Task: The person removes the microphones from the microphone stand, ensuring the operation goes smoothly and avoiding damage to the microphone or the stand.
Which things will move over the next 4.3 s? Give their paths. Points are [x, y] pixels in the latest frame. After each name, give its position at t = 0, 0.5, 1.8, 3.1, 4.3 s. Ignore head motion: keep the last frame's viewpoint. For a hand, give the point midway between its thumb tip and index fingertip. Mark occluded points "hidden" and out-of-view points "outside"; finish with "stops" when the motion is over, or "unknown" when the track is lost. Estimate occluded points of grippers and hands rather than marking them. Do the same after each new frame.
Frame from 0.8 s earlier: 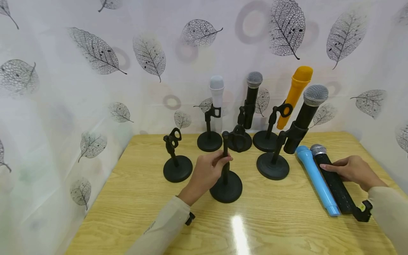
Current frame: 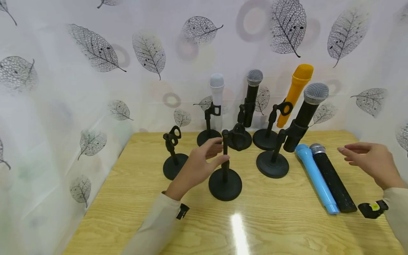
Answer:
left hand: [226, 149] [222, 134] [228, 135] stops
right hand: [343, 149] [318, 134] [241, 133] [241, 137] [235, 134]

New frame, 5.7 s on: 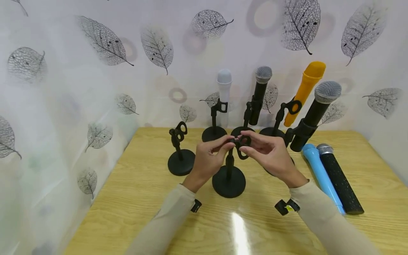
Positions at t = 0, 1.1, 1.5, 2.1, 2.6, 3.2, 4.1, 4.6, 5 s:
black microphone stand with ring clip: [229, 167] [230, 171] [230, 171] [225, 173] [199, 181] [175, 183] [170, 182] stops
left hand: [234, 142] [233, 151] [234, 153] [230, 163] [202, 172] [172, 173] [169, 199] [224, 174] [222, 136]
right hand: [242, 142] [240, 151] [242, 150] [260, 158] [268, 168] [271, 172] [275, 175] [268, 174] [260, 171]

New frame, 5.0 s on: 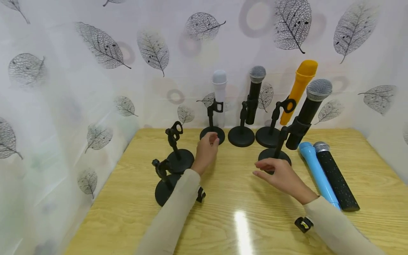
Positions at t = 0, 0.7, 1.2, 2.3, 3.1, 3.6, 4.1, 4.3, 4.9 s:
white microphone: [220, 97] [220, 97] [220, 99] [227, 112] [234, 126] [237, 134] [238, 140] [238, 143] [236, 144]
black microphone stand with square clip: [211, 124] [212, 124] [212, 127] [217, 140] [222, 156] [223, 165] [224, 170] [224, 173] [222, 174]
left hand: [219, 136] [210, 114] [213, 117] [219, 135] [225, 151] [226, 160] [227, 166] [228, 168] [228, 157]
right hand: [255, 170] [258, 166] [258, 166] [257, 165] [254, 158] [252, 155] [245, 151] [244, 151] [239, 144]

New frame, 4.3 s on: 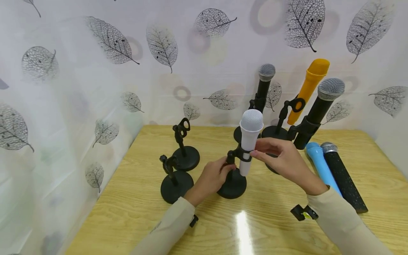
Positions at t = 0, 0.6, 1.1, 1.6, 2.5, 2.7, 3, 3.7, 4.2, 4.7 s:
white microphone: [249, 142] [248, 142] [249, 142] [251, 138] [250, 134] [250, 133] [251, 127] [261, 103] [287, 91] [330, 94]
left hand: [235, 166] [236, 155] [237, 156] [237, 155] [237, 156] [236, 156] [237, 155] [236, 155] [236, 156] [235, 166]
right hand: [252, 149] [248, 143] [247, 140] [248, 135] [246, 136] [246, 135] [247, 130] [255, 107] [281, 97] [328, 97]

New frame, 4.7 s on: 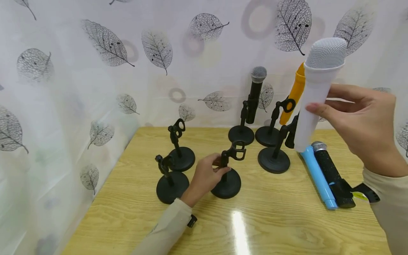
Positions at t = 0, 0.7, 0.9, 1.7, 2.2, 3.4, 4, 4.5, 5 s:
white microphone: [316, 94] [351, 113] [352, 120] [356, 154] [354, 169] [350, 174] [355, 181] stops
black microphone stand with square clip: [225, 170] [221, 161] [219, 158] [214, 148] [213, 146] stops
left hand: [229, 165] [225, 158] [222, 153] [217, 144] [216, 142] [213, 142] [229, 160] [263, 149] [283, 131]
right hand: [314, 97] [367, 105] [373, 114] [363, 144] [355, 160] [349, 167] [359, 161] [345, 155] [323, 153]

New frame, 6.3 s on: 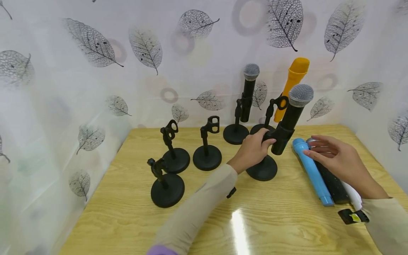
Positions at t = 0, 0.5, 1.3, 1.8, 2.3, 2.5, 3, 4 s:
large black microphone with mesh head: [291, 118] [285, 126] [273, 135] [262, 139] [254, 141] [250, 142] stops
black microphone stand with sleeve clip: [265, 152] [259, 160] [247, 170] [239, 174] [231, 176] [228, 177] stops
left hand: [273, 137] [267, 144] [254, 159] [246, 162] [239, 162] [236, 162] stops
right hand: [309, 145] [299, 143] [275, 139] [261, 141] [251, 146] [245, 148] stops

